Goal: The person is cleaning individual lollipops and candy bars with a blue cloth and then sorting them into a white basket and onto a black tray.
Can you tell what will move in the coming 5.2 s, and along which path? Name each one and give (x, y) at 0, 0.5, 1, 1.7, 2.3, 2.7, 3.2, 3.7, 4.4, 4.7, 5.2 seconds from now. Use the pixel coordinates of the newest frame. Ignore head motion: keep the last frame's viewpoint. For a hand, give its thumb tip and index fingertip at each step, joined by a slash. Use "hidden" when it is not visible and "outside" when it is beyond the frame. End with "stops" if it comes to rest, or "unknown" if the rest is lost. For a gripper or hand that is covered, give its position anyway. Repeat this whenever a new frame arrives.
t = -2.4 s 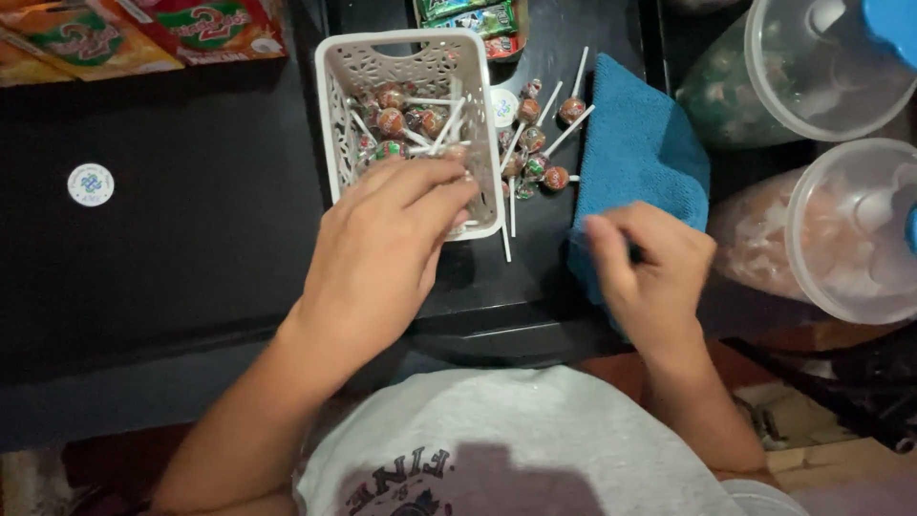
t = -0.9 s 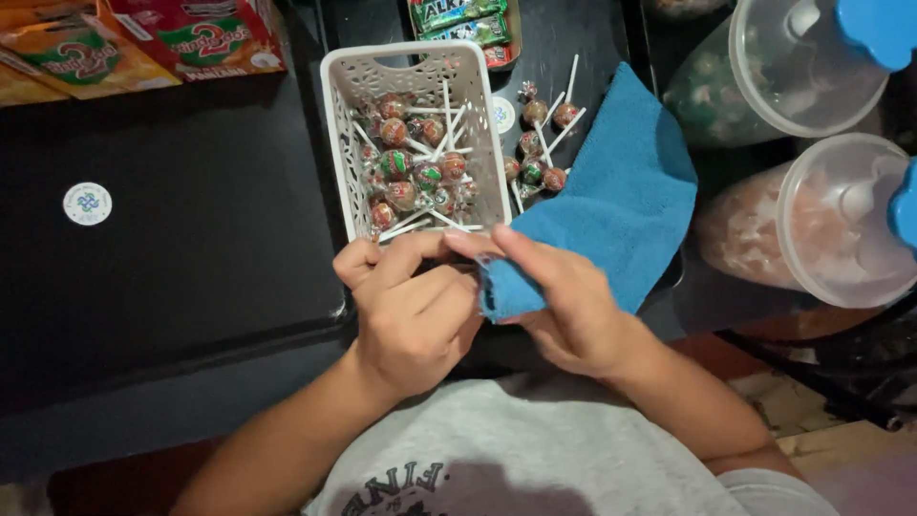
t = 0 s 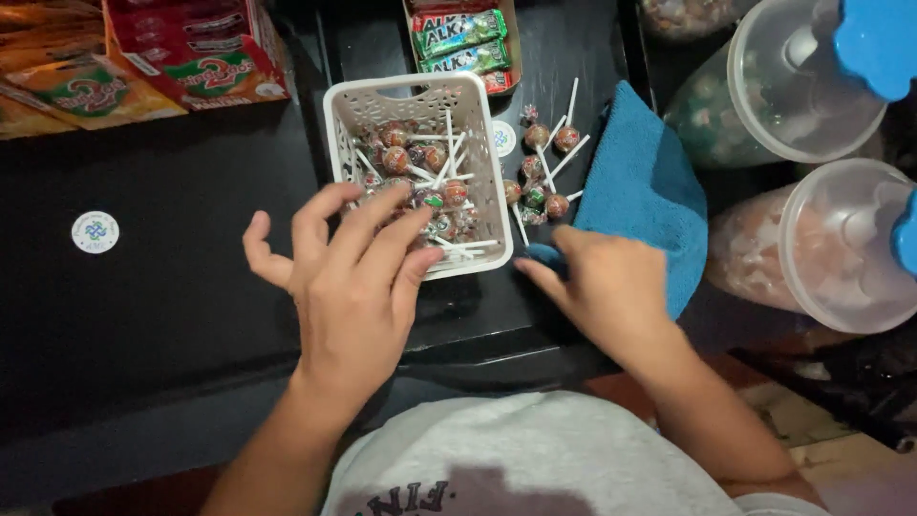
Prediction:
blue cloth: (642, 193) (650, 183) (653, 185) (629, 211) (655, 193) (622, 210) (615, 222) (622, 206) (639, 181) (647, 181) (635, 197)
orange wrapped lollipop: (512, 191) (557, 171) (512, 312) (470, 301) hidden hidden hidden hidden hidden hidden hidden
orange wrapped lollipop: (536, 136) (536, 136) (536, 136) (536, 136) (536, 136) (497, 250) (470, 258) (446, 266) hidden hidden hidden
orange wrapped lollipop: (556, 205) (556, 205) (556, 205) (556, 205) (556, 205) (556, 205) (556, 205) (556, 205) (576, 193) (564, 237) hidden
left hand: (431, 237)/(426, 221) (475, 279)/(482, 262) (502, 307)/(494, 312) (485, 296)/(467, 294) (423, 228)/(419, 180) (497, 305)/(478, 276) (475, 336)/(471, 317) (473, 274)/(436, 261) (476, 240)/(447, 197) (535, 240)/(521, 250) (514, 301)/(488, 284)
right hand: (528, 265)/(576, 262) (568, 260)/(573, 244) (582, 300)/(592, 228) (491, 348)/(521, 333) (542, 193)/(562, 190) (513, 338)/(492, 327) (500, 378)/(451, 317) (504, 333)/(537, 323) (573, 208)/(579, 181) (596, 244)/(600, 201) (521, 315)/(517, 199)

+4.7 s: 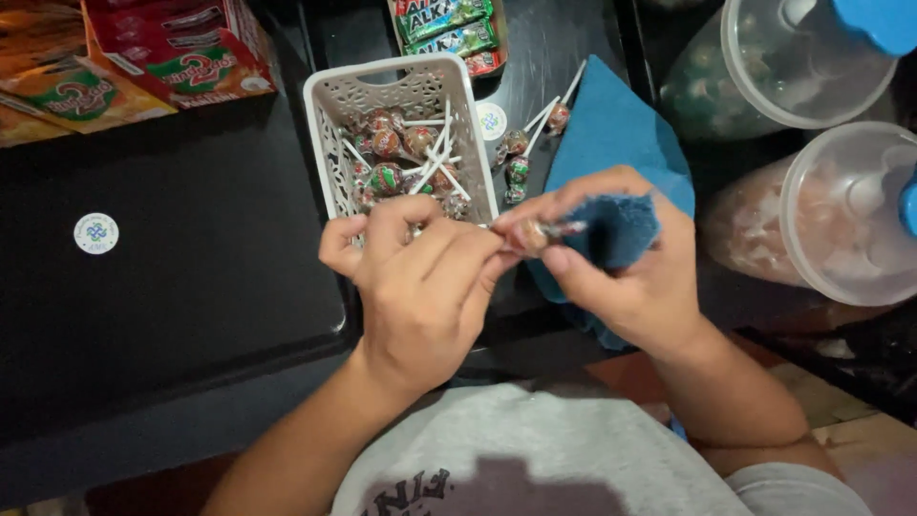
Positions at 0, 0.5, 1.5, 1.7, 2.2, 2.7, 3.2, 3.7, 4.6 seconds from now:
blue cloth: (613, 172) (597, 191) (646, 169) (642, 161) (621, 172) (632, 170) (595, 217) (598, 193) (634, 173)
green wrapped lollipop: (516, 171) (516, 171) hidden hidden (542, 197) (529, 211) (524, 235) (485, 249) hidden
left hand: (506, 238)/(494, 248) (481, 303)/(463, 284) (381, 181)/(407, 172) (398, 226)/(391, 231) (368, 228)/(379, 240) (395, 221)/(423, 192) (505, 257)/(478, 259) (472, 278)/(494, 228) (368, 141)/(370, 129)
right hand: (562, 241)/(568, 195) (487, 317)/(481, 197) (517, 209)/(523, 173) (539, 195)/(538, 161) (549, 206)/(546, 179) (529, 222)/(537, 193) (652, 230)/(575, 132) (474, 298)/(483, 222) (495, 147)/(489, 107)

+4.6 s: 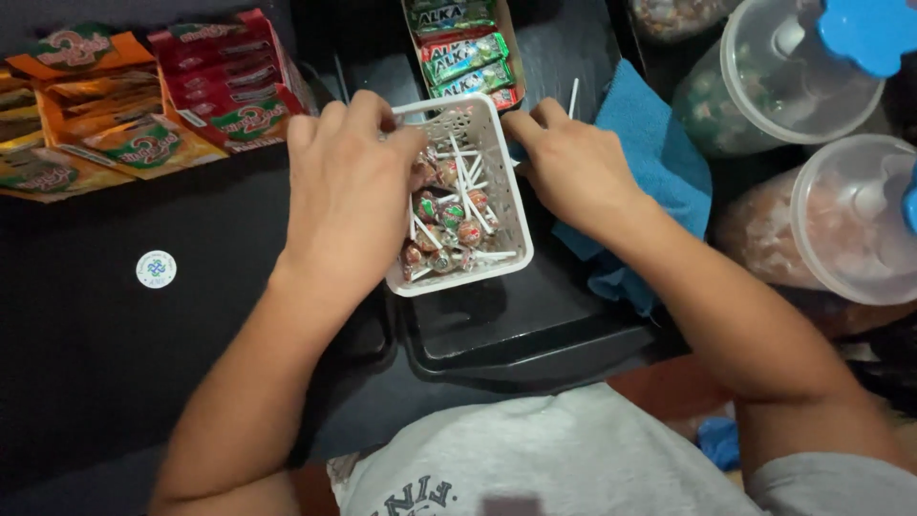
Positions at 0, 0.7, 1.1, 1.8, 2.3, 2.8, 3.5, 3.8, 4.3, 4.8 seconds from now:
blue cloth: (652, 179) (614, 176) (602, 187) (619, 168) (626, 226) (647, 176) (635, 151) (638, 163) (616, 150) (618, 155)
orange wrapped lollipop: (571, 138) (571, 138) (571, 138) (571, 138) (566, 131) (563, 136) (540, 218) hidden hidden hidden
left hand: (415, 161)/(416, 150) (540, 222)/(511, 210) (520, 238)/(516, 235) (515, 237)/(513, 245) (452, 182)/(432, 170) (424, 184)/(462, 156) (520, 237)/(524, 232) (516, 234)/(525, 223) (538, 218)/(523, 205) (432, 195)/(450, 167)
right hand: (521, 162)/(515, 127) (543, 196)/(559, 174) (662, 219)/(561, 63) (523, 263)/(523, 272) (570, 149)/(569, 119) (567, 147)/(559, 124) (668, 235)/(573, 169) (538, 234)/(525, 119) (530, 241)/(552, 244) (566, 221)/(603, 225)

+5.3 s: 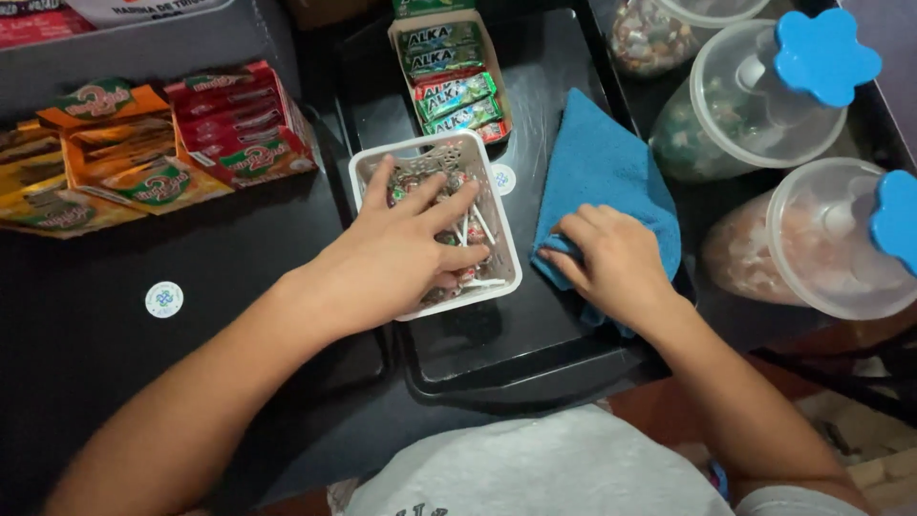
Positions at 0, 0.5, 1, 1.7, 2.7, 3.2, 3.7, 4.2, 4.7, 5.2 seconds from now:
blue cloth: (605, 186) (589, 182) (565, 219) (657, 213) (615, 258) (604, 238) (660, 188) (626, 202) stops
white plastic basket: (436, 224) (428, 225) (473, 230) (517, 238) (572, 128) (594, 84) (556, 100) stops
green ALKA cardboard box: (450, 75) (450, 75) (450, 75) (450, 75) (450, 75) (450, 75) (450, 75) (420, 152) (383, 237) (237, 296)
bunch of red and green candy bars: (453, 82) (453, 82) (453, 82) (453, 82) (453, 82) (453, 82) (453, 82) (425, 145) (406, 238) (280, 278)
left hand: (447, 278)/(481, 256) (422, 356)/(407, 202) (486, 333)/(475, 337) (454, 374)/(487, 383) unknown
right hand: (543, 252)/(564, 241) (563, 278)/(567, 219) (584, 287)/(581, 211) (662, 169)/(628, 153) (627, 266)/(643, 236) (607, 253)/(631, 213) (560, 205)/(561, 162) (488, 193)/(504, 187) (483, 305)/(485, 294) (378, 243)/(303, 246)

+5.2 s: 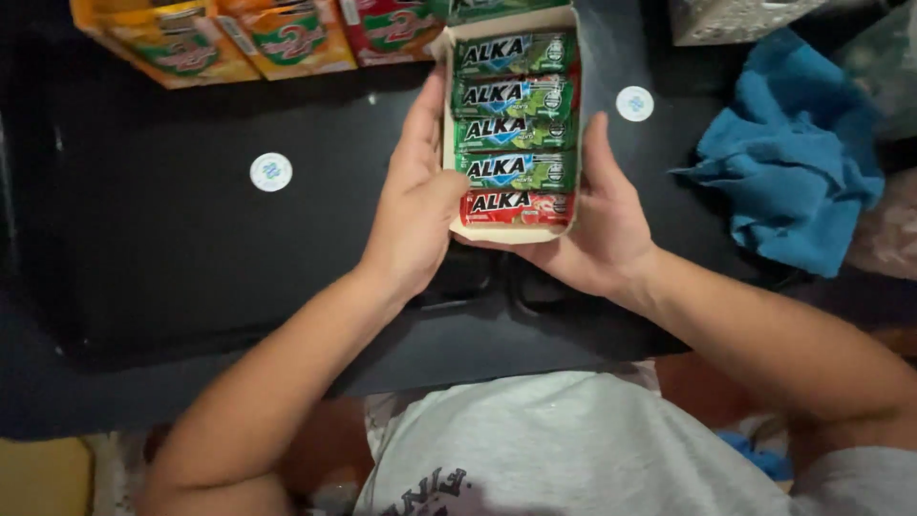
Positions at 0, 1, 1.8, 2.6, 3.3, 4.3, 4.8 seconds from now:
blue cloth: (785, 155) (785, 155) (785, 155) (785, 155) (631, 111) (681, 116) (683, 132)
green ALKA cardboard box: (513, 126) (389, 144) (480, 125) (518, 75) (583, 143) (596, 97) (549, 80)
bunch of red and green candy bars: (513, 132) (396, 212) (447, 137) stops
left hand: (477, 170)/(444, 69) (352, 128)/(351, 91) (485, 198)/(469, 183) (511, 162)/(526, 83) (538, 173)/(552, 192) (546, 94)/(572, 25) (466, 27)/(578, 26)
right hand: (600, 120)/(480, 124) (432, 196)/(455, 83) (563, 131)/(520, 106) (725, 191)/(766, 114) (607, 169)/(664, 12) (623, 91)/(685, 81) (721, 144)/(733, 90)

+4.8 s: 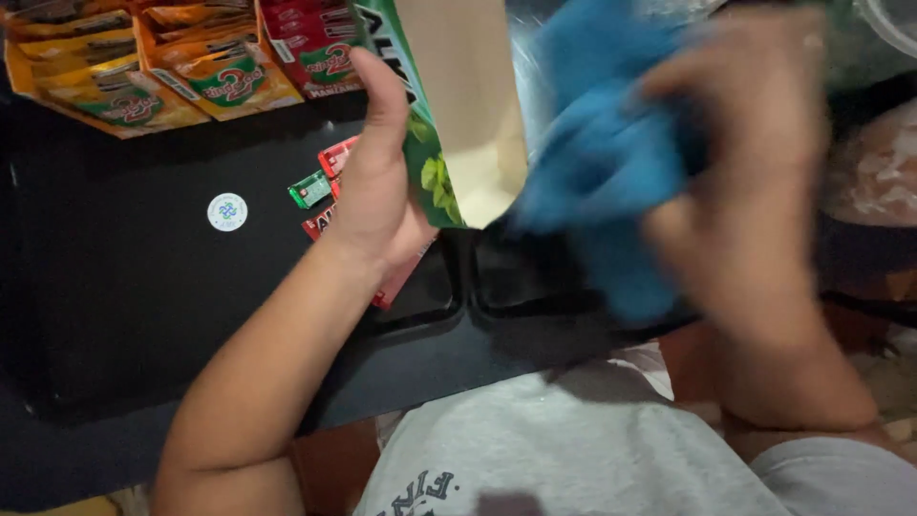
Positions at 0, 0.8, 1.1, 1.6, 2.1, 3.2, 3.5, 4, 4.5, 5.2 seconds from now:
blue cloth: (609, 143) (490, 117) (485, 183) (658, 140) (684, 130) (702, 106) (739, 152) (730, 150) (731, 190) (669, 240)
green ALKA cardboard box: (447, 112) (467, 152) (441, 111) (490, 121) (515, 159) (518, 134) (528, 117) stops
red ALKA candy bar: (321, 222) (321, 222) (321, 222) (321, 222) (321, 222) (321, 222) (321, 222) (321, 222) (370, 221) (640, 227)
left hand: (365, 65)/(491, 48) (401, 82)/(502, 76) (362, 63)/(468, 87) (388, 67)/(518, 72) (460, 123)/(469, 61) (448, 62)/(441, 68) (470, 92)/(447, 22) (512, 333)/(516, 280) (367, 234)/(361, 198) (618, 229)/(623, 214)
right hand: (642, 154)/(642, 102) (454, 128)/(469, 120) (474, 221)/(468, 219) (615, 208)/(589, 101) (574, 129)/(546, 75) (627, 209)/(629, 137) (711, 174)/(739, 138) (688, 177)/(714, 129) (749, 202)/(794, 187) (709, 282)/(688, 180)

